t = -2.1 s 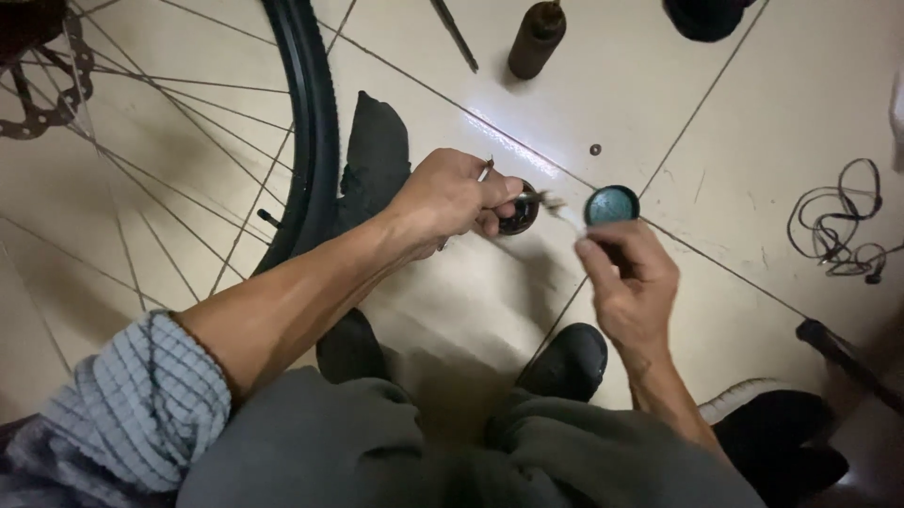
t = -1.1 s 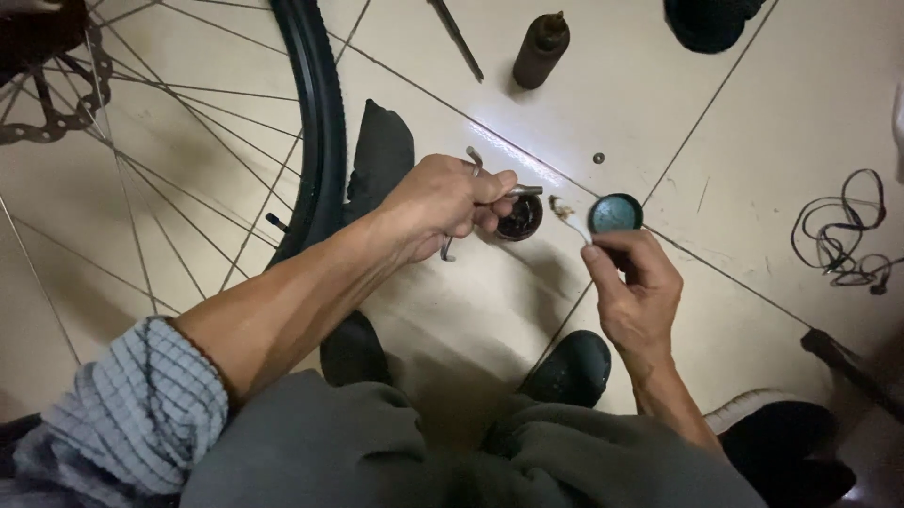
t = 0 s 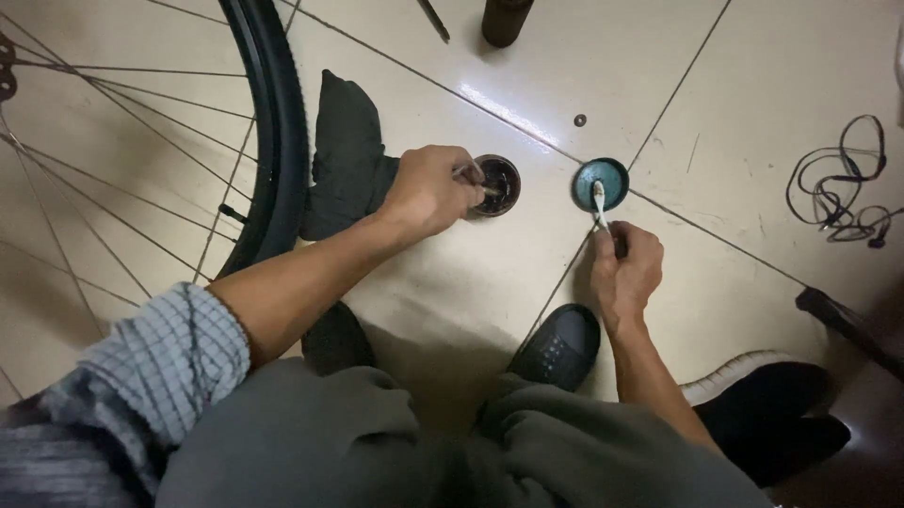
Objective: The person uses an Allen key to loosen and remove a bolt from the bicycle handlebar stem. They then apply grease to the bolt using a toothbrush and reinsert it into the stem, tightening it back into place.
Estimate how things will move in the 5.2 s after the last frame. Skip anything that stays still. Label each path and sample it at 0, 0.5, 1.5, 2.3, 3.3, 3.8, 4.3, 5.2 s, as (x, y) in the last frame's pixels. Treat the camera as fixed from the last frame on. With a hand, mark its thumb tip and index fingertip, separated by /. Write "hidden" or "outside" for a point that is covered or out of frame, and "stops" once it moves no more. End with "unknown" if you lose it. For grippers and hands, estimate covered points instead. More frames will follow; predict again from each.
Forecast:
white and blue toothbrush: (603, 220) (581, 216) stops
metal stem bolt: (487, 190) (486, 196) (487, 200) (505, 175) hidden hidden hidden hidden
silver Allen key: (456, 174) hidden hidden (454, 159) outside hidden hidden hidden
black, blue and white bicycle: (134, 127) (134, 127) (134, 127) (134, 127) (134, 127) (134, 127) (134, 127) outside
left hand: (482, 194)/(476, 179) (472, 197)/(484, 187) (471, 193)/(468, 199) (492, 172)/(486, 175) unknown
right hand: (602, 234)/(606, 234) (573, 280)/(580, 273) (569, 286)/(576, 280) (582, 287)/(587, 278) unknown

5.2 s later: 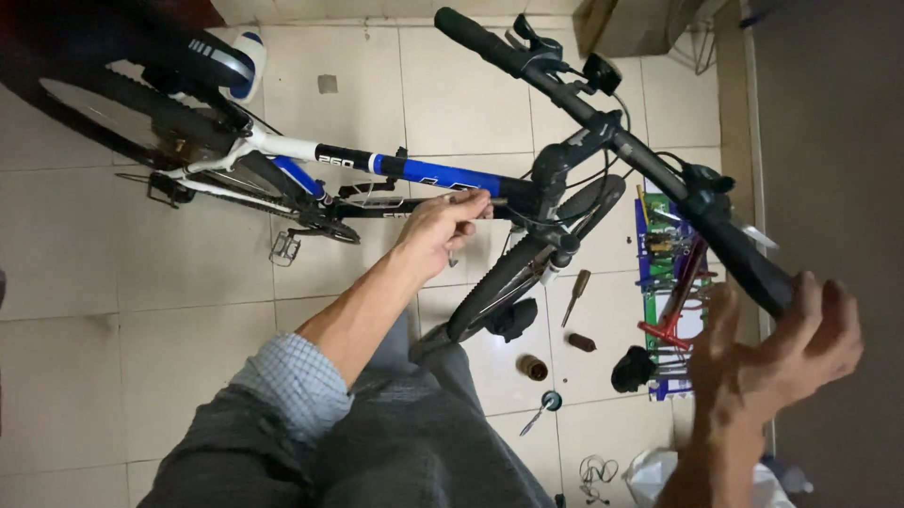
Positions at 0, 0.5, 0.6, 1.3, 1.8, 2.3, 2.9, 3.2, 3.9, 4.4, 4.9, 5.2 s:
metal stem bolt: (496, 202) (512, 155) (512, 150) (527, 143) (529, 134) (538, 125) hidden hidden hidden hidden hidden hidden
silver Allen key: (453, 230) (463, 174) (463, 167) (485, 155) (492, 147) (499, 135) (500, 138) (498, 148) (499, 148) (505, 146) stops
left hand: (480, 201)/(485, 198) (498, 156)/(502, 154) (500, 153)/(505, 149) (515, 142)/(520, 145) (520, 137)/(521, 138) (526, 133)/(537, 127) (522, 144)/(535, 126) (527, 124)/(528, 139) (526, 133)/(532, 135) (535, 127)/(530, 143) (534, 129)/(540, 135) (531, 141)/(537, 141)
right hand: (742, 276)/(799, 270) (598, 251)/(622, 237) (573, 258)/(599, 251) (556, 308)/(578, 310) (554, 312)/(574, 314) (546, 316)/(565, 316) (536, 319)/(554, 317) (529, 319)/(547, 318) (523, 316)/(540, 320) (521, 319)/(535, 324) (518, 323)/(532, 328) (517, 326)/(531, 331)

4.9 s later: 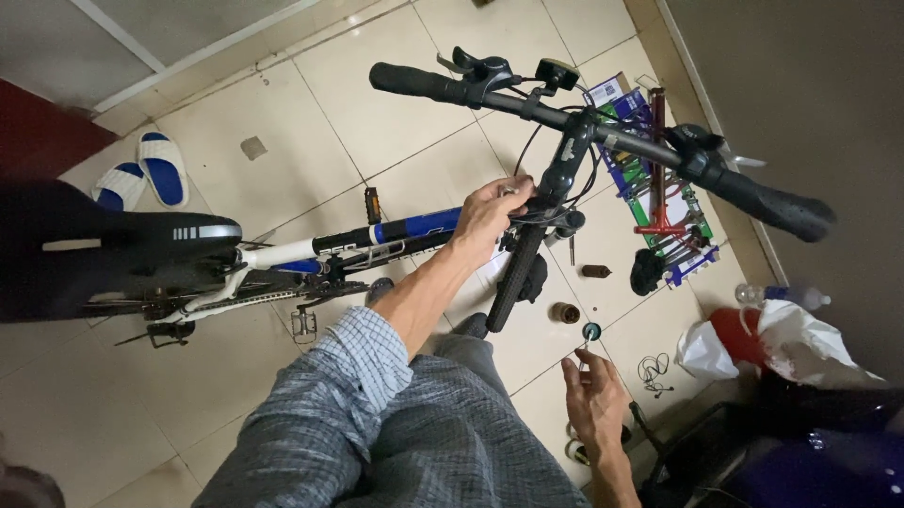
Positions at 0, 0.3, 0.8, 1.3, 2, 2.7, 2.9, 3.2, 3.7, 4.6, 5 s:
silver Allen key: (506, 209) (503, 207) (508, 208) (502, 203) (506, 206) (507, 207) (505, 212) (503, 229) (512, 224) (508, 231) (505, 231)
left hand: (528, 189)/(531, 186) (525, 197)/(529, 192) (530, 191)/(531, 198) (530, 186)/(528, 192) (533, 201)/(533, 203) (531, 204)/(529, 209) (521, 207)/(522, 214) (534, 211)/(531, 214) (536, 223)/(533, 219) (533, 225)/(531, 234) (530, 221)/(529, 232)
right hand: (567, 364)/(577, 356) (566, 366)/(576, 358) (564, 367)/(574, 359) (564, 368)/(572, 361) (564, 370)/(572, 361) (573, 366)/(578, 358) (574, 366)/(579, 356) (555, 354)/(563, 347) (515, 347)/(525, 341) (477, 263)/(485, 259) (475, 248)/(478, 249)

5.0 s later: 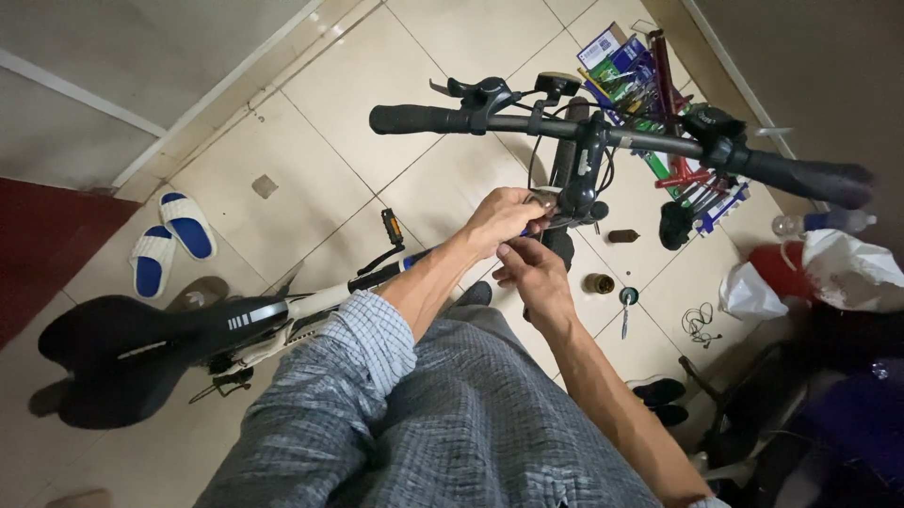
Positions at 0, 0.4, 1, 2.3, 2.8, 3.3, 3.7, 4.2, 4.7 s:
silver Allen key: (525, 220) (529, 224) (530, 234) (532, 240) (528, 237) (523, 222) (528, 219) (529, 223) (537, 211)
black, blue and white bicycle: (410, 265) (410, 265) (410, 265) (410, 265) (410, 265) (410, 265) (410, 265) (449, 260) (464, 256)
right hand: (499, 246)/(502, 243) (506, 243)/(505, 247) (521, 265)/(519, 266) (526, 268)/(523, 276) (517, 266)/(514, 272) (519, 246)/(517, 252) (576, 247)/(593, 231) (772, 215)/(823, 190) (757, 311)/(805, 278)

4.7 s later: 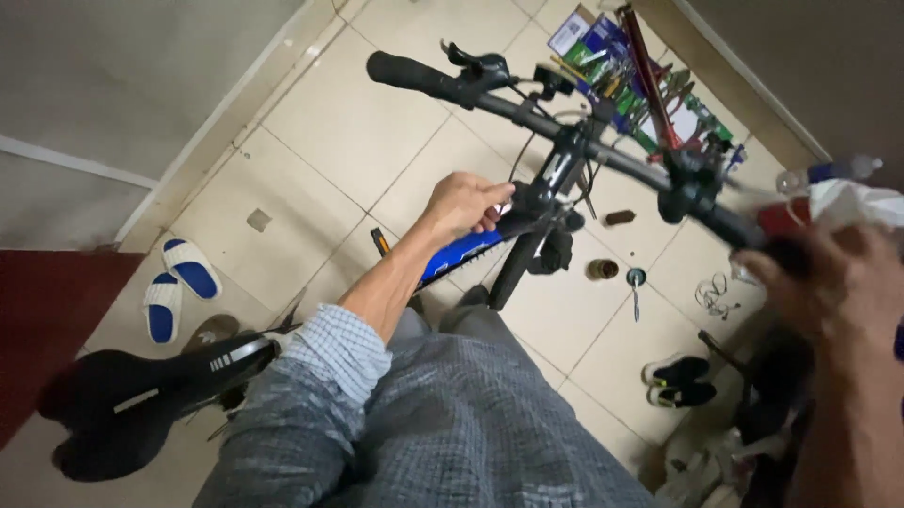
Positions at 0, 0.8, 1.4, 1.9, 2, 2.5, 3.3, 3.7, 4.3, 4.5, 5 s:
silver Allen key: (501, 207) (517, 179) (534, 168) (540, 172) (541, 175) (539, 184) (541, 177) stops
left hand: (509, 194)/(508, 210) (499, 206)/(507, 199) (515, 196)/(522, 194) (520, 201)/(531, 192) (518, 204)/(533, 194) (518, 209)/(534, 199) (526, 195)/(537, 202) stops
right hand: (754, 264)/(798, 220) (719, 311)/(775, 317) (714, 326)/(764, 312) (720, 326)/(767, 310) (719, 329)/(765, 310) (717, 328)/(758, 316) (731, 322)/(772, 311) (734, 321)/(771, 312) (734, 325)/(769, 315) (734, 324)/(772, 316) (737, 325)/(777, 315)

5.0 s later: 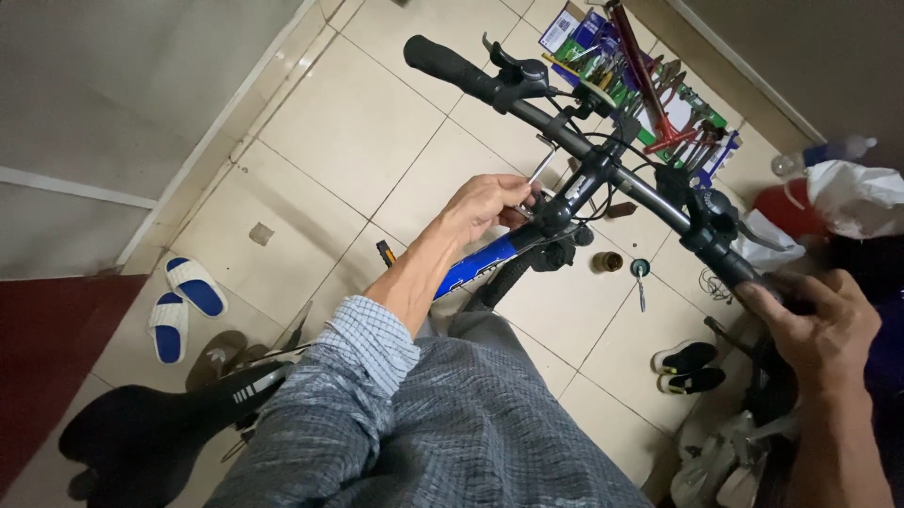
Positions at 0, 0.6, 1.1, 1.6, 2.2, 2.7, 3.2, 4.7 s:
silver Allen key: (541, 165) (532, 196) (534, 199) (536, 202) (536, 175) (533, 172) (523, 183) hidden
black, blue and white bicycle: (463, 271) (475, 270) (495, 265) (484, 266) (472, 268) (470, 272) (463, 277) (469, 273)
left hand: (526, 191)/(539, 188) (563, 136)/(558, 175) (565, 136)/(559, 186) (552, 157)/(566, 167) (539, 173)/(538, 153) (525, 188)/(539, 183) (522, 204)/(537, 190) (519, 196)/(526, 195)
right hand: (744, 295)/(782, 281) (743, 305)/(767, 300) (743, 304)/(766, 303) (743, 303)/(768, 299) (752, 292)/(782, 287) (772, 277)/(801, 264) (762, 267)/(781, 247) (739, 306)/(765, 294)

